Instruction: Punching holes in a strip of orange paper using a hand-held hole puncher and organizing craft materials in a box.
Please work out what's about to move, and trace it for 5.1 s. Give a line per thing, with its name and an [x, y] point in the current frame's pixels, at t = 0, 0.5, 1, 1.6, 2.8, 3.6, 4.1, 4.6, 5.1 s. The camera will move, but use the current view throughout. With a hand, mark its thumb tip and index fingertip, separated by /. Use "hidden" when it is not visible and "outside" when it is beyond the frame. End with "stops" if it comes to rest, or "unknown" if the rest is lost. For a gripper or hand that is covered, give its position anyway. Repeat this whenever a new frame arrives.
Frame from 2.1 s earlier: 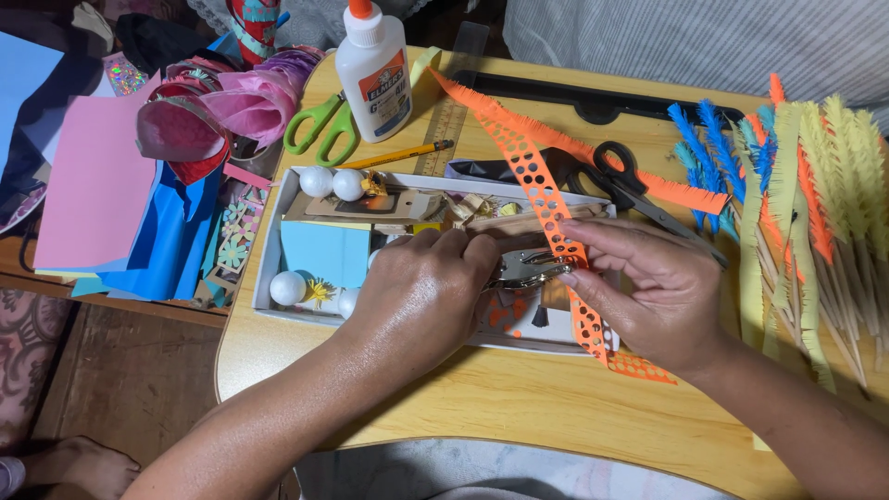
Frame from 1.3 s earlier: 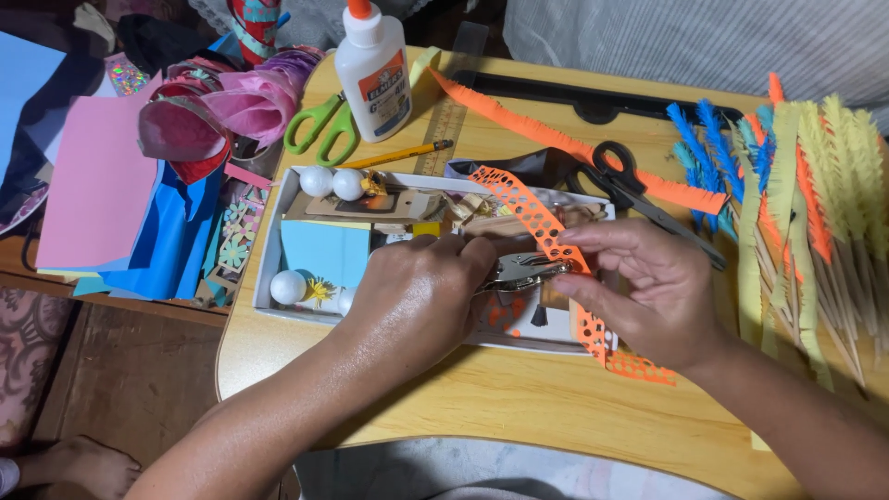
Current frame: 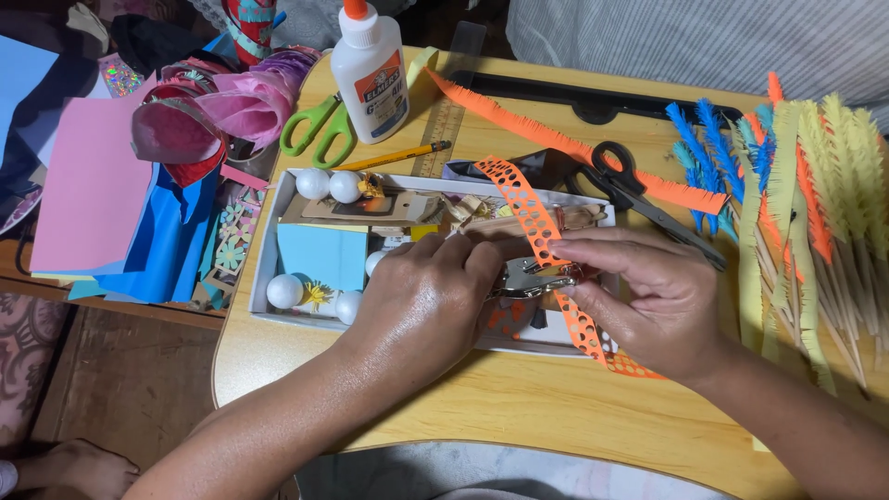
left hand: [483, 277]/[493, 254] [475, 278]/[476, 265] [475, 280]/[499, 251] [486, 267]/[477, 257] [481, 275]/[477, 265] [486, 280]/[479, 264] [480, 281]/[469, 267] [501, 277]/[480, 258] [487, 280]/[487, 259]
right hand: [564, 278]/[561, 248] [561, 279]/[559, 246] [560, 289]/[562, 248] [569, 272]/[559, 248] [572, 269]/[569, 244] [560, 289]/[573, 218] [550, 290]/[553, 257] [563, 276]/[558, 239] [557, 282]/[551, 245]

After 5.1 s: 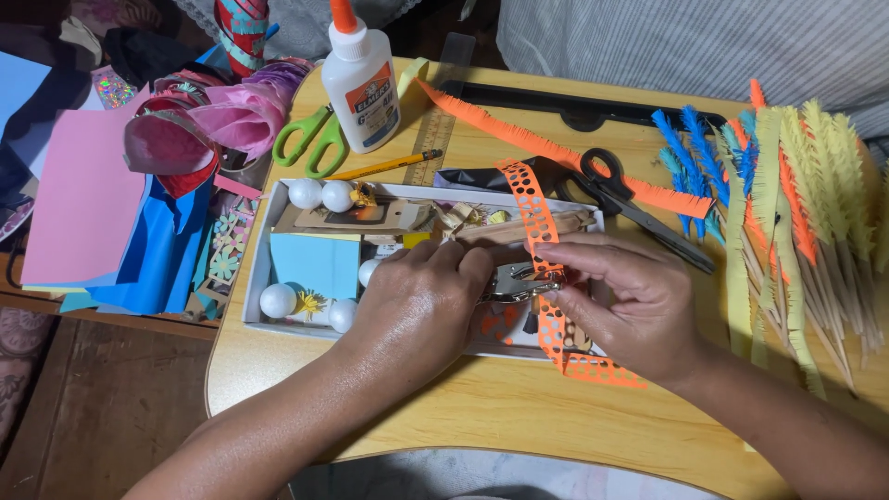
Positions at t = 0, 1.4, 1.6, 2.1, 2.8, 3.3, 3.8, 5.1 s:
left hand: [480, 286]/[480, 265] [495, 296]/[473, 278] [500, 287]/[465, 270] [484, 286]/[466, 270] [466, 287]/[466, 273] [474, 290]/[467, 276] [470, 277]/[456, 268] [465, 281]/[468, 273]
right hand: [548, 287]/[542, 251] [541, 294]/[546, 276] [541, 294]/[538, 256] [556, 280]/[552, 247] [549, 283]/[550, 252] [549, 294]/[559, 234] [544, 290]/[544, 247] [539, 289]/[546, 256]

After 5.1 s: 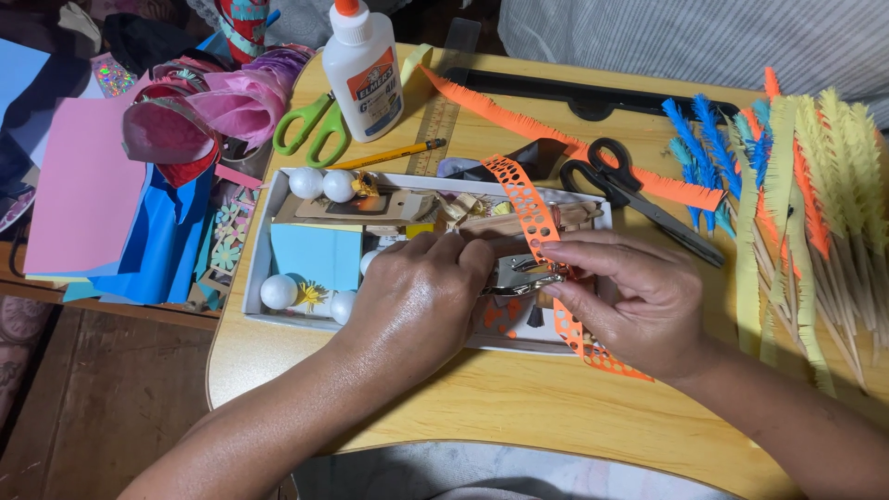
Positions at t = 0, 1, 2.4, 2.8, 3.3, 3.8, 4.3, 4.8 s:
orange perforated paper strip: [553, 258] [557, 265] [625, 190] [835, 90] [735, 117] [615, 1] hidden hidden
metal hole puncher: [511, 275] [515, 279] [491, 258] [492, 263] [516, 281] [521, 282] [527, 284] [506, 271]
left hand: [469, 274]/[472, 266] [472, 280]/[470, 278] [459, 274]/[440, 256] [461, 274]/[443, 261] [471, 279]/[464, 275] [471, 271]/[491, 249] [469, 265]/[483, 259] [486, 211]/[498, 207]
right hand: [544, 283]/[552, 249] [549, 289]/[574, 230] [612, 225]/[615, 187] [831, 124]/[861, 69] [756, 121]/[749, 85] outside [556, 42]/[573, 46] [539, 161]/[512, 149]

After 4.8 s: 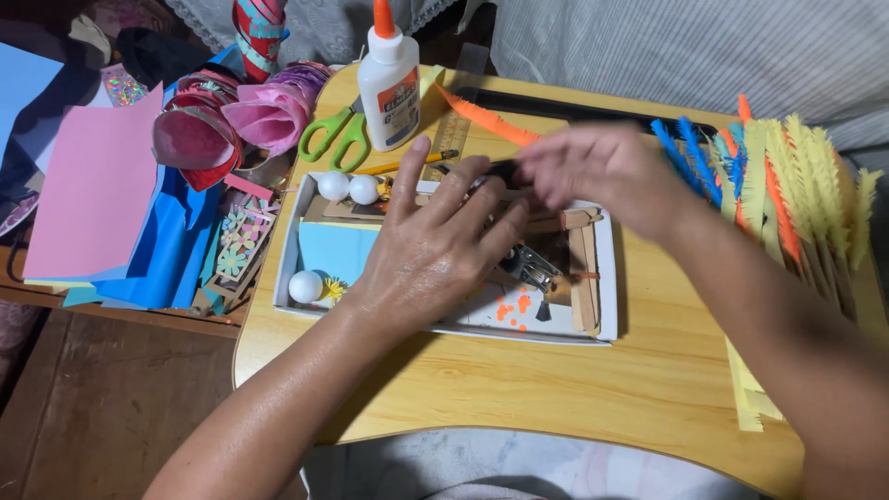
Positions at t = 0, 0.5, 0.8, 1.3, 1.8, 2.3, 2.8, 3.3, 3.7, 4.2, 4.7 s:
metal hole puncher: [525, 264] [539, 232] [555, 219] [553, 227] [552, 226] [550, 245] [552, 261] [539, 256] [539, 241] [530, 249] [527, 255]
left hand: [507, 210]/[517, 206] [477, 197]/[529, 100] [563, 197]/[556, 160] [547, 276]/[524, 251] [537, 295]/[539, 256] [526, 298]/[541, 257] [512, 306]/[522, 266] [519, 295]/[518, 278] [511, 283]/[519, 277] [502, 282]/[509, 276] [494, 287]/[508, 280]
right hand: [547, 170]/[521, 160] [537, 278]/[530, 226] [543, 249]/[548, 205] [538, 281]/[531, 242] [536, 274]/[537, 264] [536, 296]/[539, 282] [536, 307]/[550, 307] [538, 299]/[552, 285] [537, 292]/[542, 267] [546, 274]/[540, 278] [549, 279]/[544, 287]

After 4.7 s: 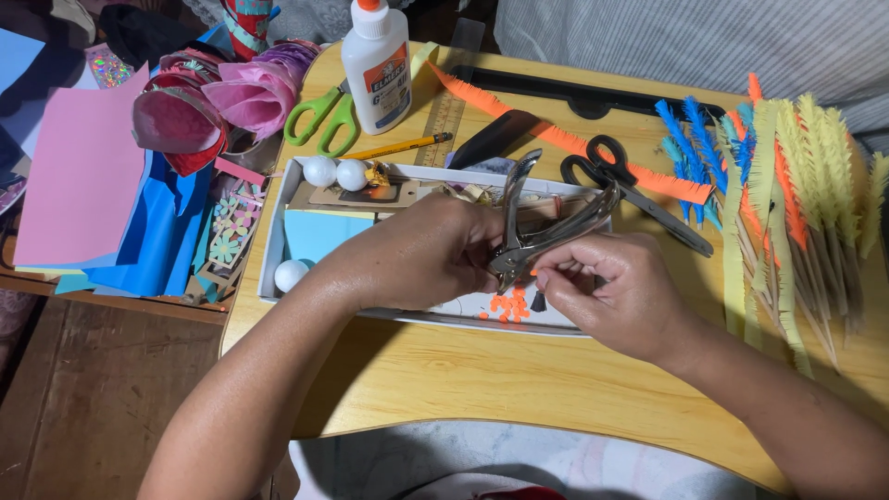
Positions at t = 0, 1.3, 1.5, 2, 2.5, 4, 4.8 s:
metal hole puncher: [522, 244] [525, 221] [527, 224] [536, 239] [444, 103] [389, 238] hidden
left hand: [487, 278]/[502, 270] [505, 271]/[507, 265] [518, 297]/[525, 286] [498, 276]/[502, 256] [417, 158]/[386, 161] [334, 254]/[327, 259] [450, 223]/[437, 209]
right hand: [545, 269]/[539, 278] [550, 292]/[541, 224] [553, 316]/[541, 232] [537, 294]/[526, 246] [603, 201]/[604, 159] [579, 227]/[567, 188] [796, 238]/[783, 216]

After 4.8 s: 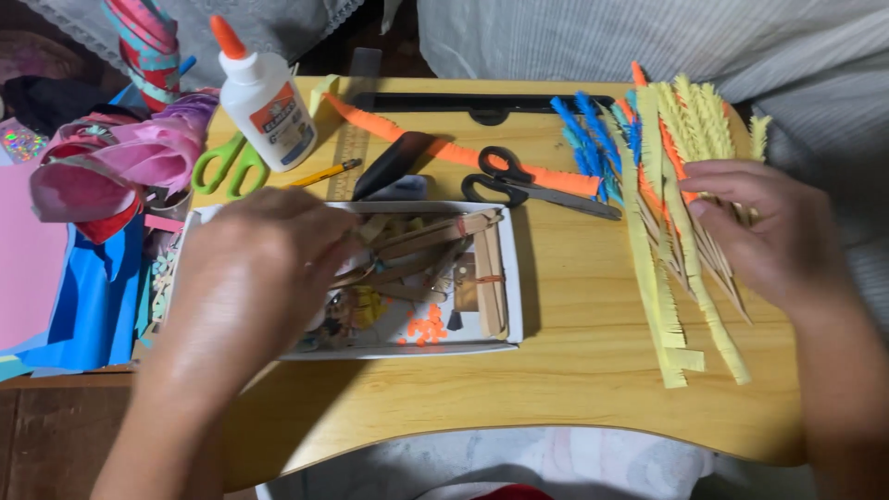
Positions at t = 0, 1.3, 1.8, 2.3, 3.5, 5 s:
yellow fringed paper strip: [647, 257] [552, 282] [433, 388] [347, 395] [373, 367] [371, 338]
black scissors: [528, 187] [528, 187] [515, 176] hidden [500, 175] [539, 179]
black paper cone: [396, 162] [396, 162] [396, 162] [381, 180] [467, 284] [467, 284]
lavender oblong eraser: [400, 187] [400, 187] [400, 187] [402, 188] [429, 197] [429, 197]
left hand: [362, 242]/[349, 231] [504, 289]/[527, 224] [343, 376]/[349, 350] [337, 397]/[339, 383] [360, 374]/[358, 380] [352, 292]/[345, 302]
right hand: [697, 206]/[683, 187] [604, 241]/[588, 206] [504, 185]/[480, 160] [410, 214]/[368, 169] [478, 166]/[453, 138] [452, 326]/[458, 275]

